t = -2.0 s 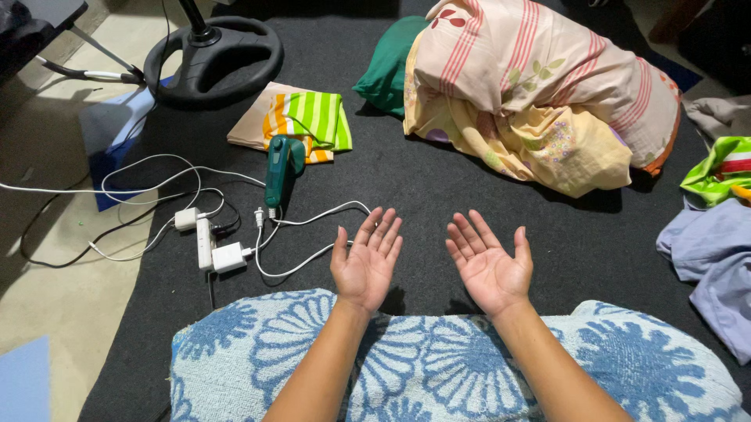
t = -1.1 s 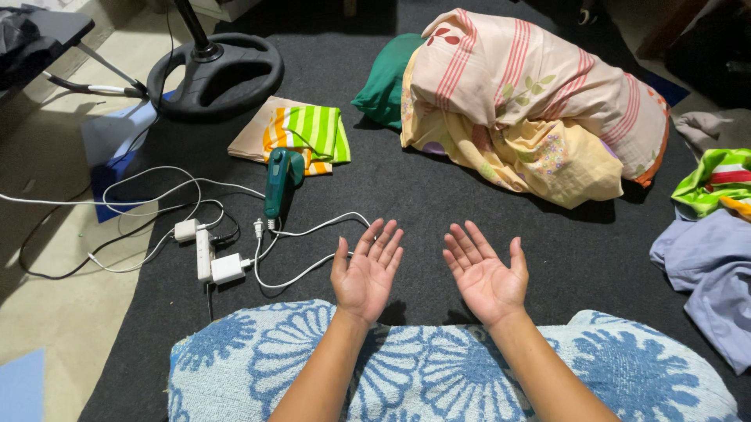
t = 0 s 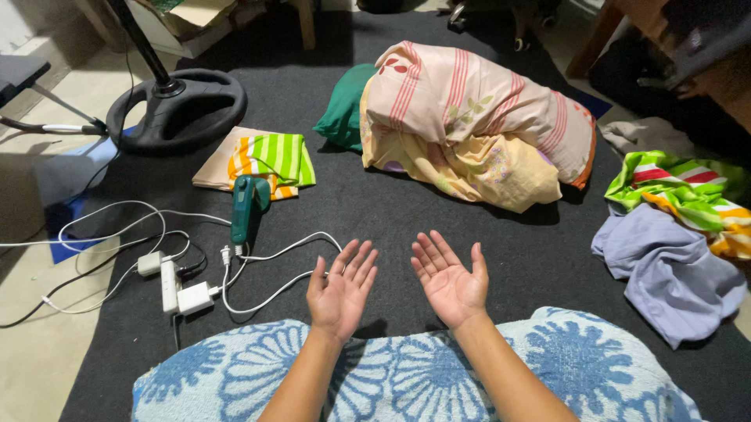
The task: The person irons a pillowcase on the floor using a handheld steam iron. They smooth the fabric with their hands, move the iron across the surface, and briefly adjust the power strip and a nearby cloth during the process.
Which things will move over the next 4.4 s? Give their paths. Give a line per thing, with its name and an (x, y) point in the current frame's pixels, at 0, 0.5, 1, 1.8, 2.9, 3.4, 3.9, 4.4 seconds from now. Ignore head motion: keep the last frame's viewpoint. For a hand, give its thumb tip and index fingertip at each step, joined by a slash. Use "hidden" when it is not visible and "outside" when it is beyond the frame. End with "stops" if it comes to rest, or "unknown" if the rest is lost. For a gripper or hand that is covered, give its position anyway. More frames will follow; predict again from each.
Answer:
pink striped pillow with leaf print: (479, 103) (479, 103) (479, 103) (454, 96) (467, 215) (435, 211) (420, 241) (417, 240)
green pillow in yellow patterned case: (432, 152) (432, 152) (432, 152) (432, 152) (432, 152) (432, 152) (432, 152) (424, 125)
left hand: (320, 257)/(356, 242) (331, 222)/(367, 204) (352, 226)/(363, 223) (348, 230)/(363, 224) (354, 227)/(362, 222) (244, 186)/(244, 175) (418, 271)/(407, 213) (420, 269)/(406, 216)
right hand: (479, 242)/(431, 232) (529, 211)/(487, 194) (475, 167)/(449, 167) (483, 98)/(478, 99) (573, 238)/(605, 250) (627, 222)/(623, 205) (453, 183)/(455, 172) (409, 172)/(427, 180)

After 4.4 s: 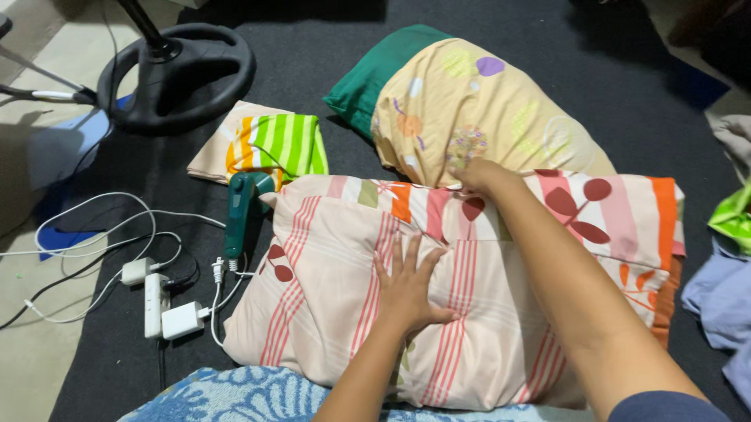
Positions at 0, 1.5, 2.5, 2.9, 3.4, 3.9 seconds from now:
pink striped pillow with leaf print: (452, 287) (444, 289) (456, 287) (457, 280) (456, 266) (457, 237)
green pillow in yellow patterned case: (469, 117) hidden (580, 117) stops
left hand: (452, 321)/(439, 250) (447, 320)/(429, 261) (316, 243)/(289, 240) (298, 228)/(286, 212) (317, 217)/(318, 217) (349, 167)/(345, 147)

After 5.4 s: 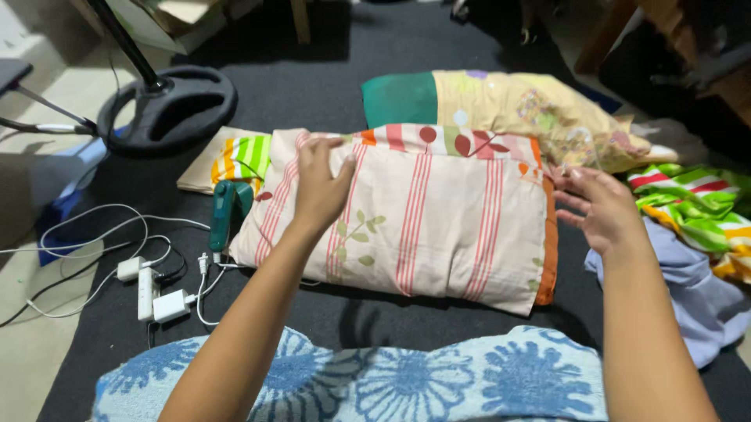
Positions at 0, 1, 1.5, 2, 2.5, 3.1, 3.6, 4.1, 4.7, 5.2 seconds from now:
pink striped pillow with leaf print: (405, 217) (413, 241) stops
left hand: (352, 157)/(339, 140) outside outside outside outside outside outside outside outside outside
right hand: (577, 174)/(570, 173) outside outside outside outside outside outside outside outside outside

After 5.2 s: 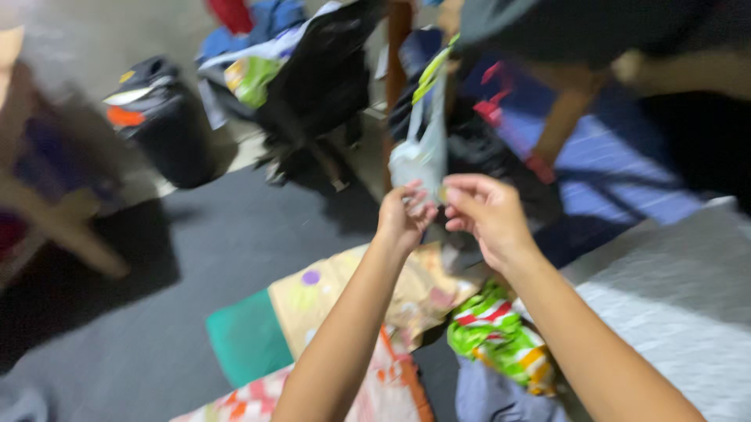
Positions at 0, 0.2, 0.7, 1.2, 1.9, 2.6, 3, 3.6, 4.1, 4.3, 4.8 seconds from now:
pink striped pillow with leaf print: (358, 393) (358, 393) (358, 393) (358, 393) (358, 393) outside (275, 420) outside outside outside outside
small coin: (444, 195) (359, 276) outside outside hidden hidden hidden hidden hidden hidden hidden
left hand: (411, 187)/(419, 182) (350, 260)/(361, 260) outside outside outside (173, 421)/(139, 414) outside outside (134, 414)/(131, 410) outside/(183, 399) outside
right hand: (447, 191)/(442, 181) (368, 280)/(363, 271) outside outside outside (380, 367)/(398, 350) (404, 374)/(434, 341) (424, 340)/(441, 331) (437, 291)/(441, 289) (407, 335)/(415, 307) (421, 333)/(448, 325)

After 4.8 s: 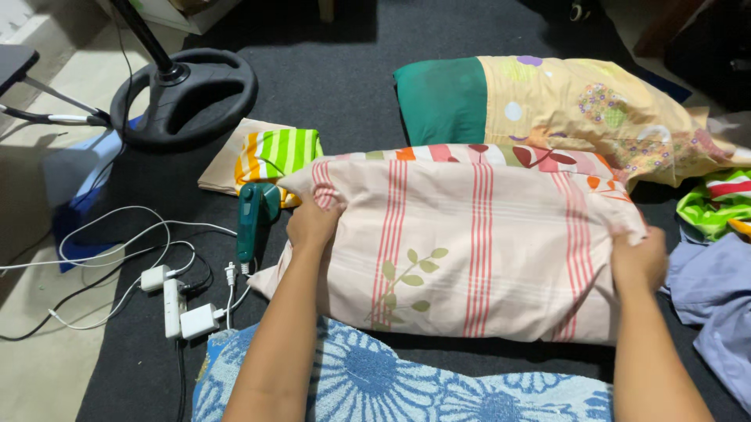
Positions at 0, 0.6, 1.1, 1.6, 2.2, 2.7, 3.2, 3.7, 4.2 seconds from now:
pink striped pillow with leaf print: (458, 240) (456, 254) (464, 261) stops
green handheld steam iron: (251, 217) (251, 217) (251, 217) (246, 206) (233, 169) (168, 123) (474, 282) (631, 303) (603, 238)
left hand: (343, 201)/(310, 200) (364, 219)/(347, 194) (340, 210)/(321, 192) (262, 224)/(239, 207) (274, 192)/(235, 181) (249, 140)/(196, 90) (442, 275)/(439, 259) (399, 280)/(377, 224) (360, 244)/(319, 228)
right hand: (611, 224)/(646, 229) (604, 231)/(639, 227) (562, 226)/(593, 200) (421, 304)/(415, 260) (430, 304)/(425, 263) (410, 253)/(397, 233) (481, 256)/(469, 257) (633, 288)/(611, 293) (599, 233)/(585, 237)

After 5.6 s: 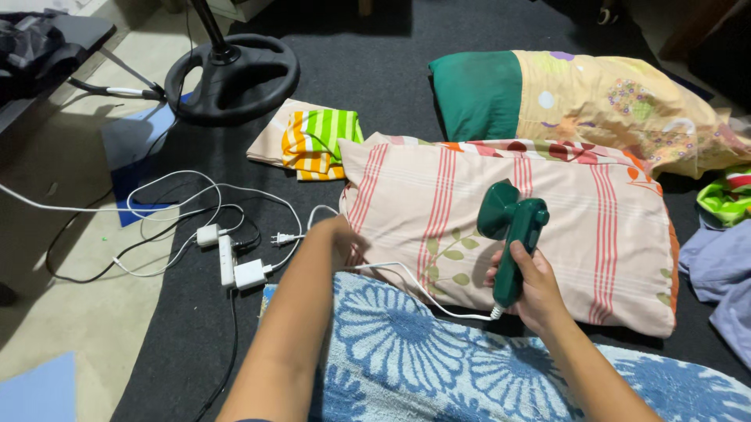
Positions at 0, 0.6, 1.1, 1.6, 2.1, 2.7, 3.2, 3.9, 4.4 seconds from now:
pink striped pillow with leaf print: (505, 232) (494, 232) (495, 231) (499, 232) (490, 228) (490, 228) (494, 226) (508, 219) (485, 256)
green handheld steam iron: (516, 237) (528, 233) (444, 240) (435, 216) (444, 194) (301, 154) (312, 177) (326, 167) (326, 167)
left hand: (368, 244)/(346, 240) (369, 235)/(356, 201) (317, 247)/(313, 247) (348, 216)/(338, 216) (451, 226)/(452, 222) (312, 173)/(298, 161) (310, 193)/(293, 191) (365, 177)/(338, 168) (380, 195)/(379, 193)
right hand: (517, 245)/(506, 248) (537, 242)/(520, 244) (450, 246)/(449, 250) (439, 216)/(437, 225) (459, 206)/(447, 200) (617, 238)/(642, 222) (677, 242)/(680, 244) (673, 213)/(707, 214) (631, 247)/(638, 254)

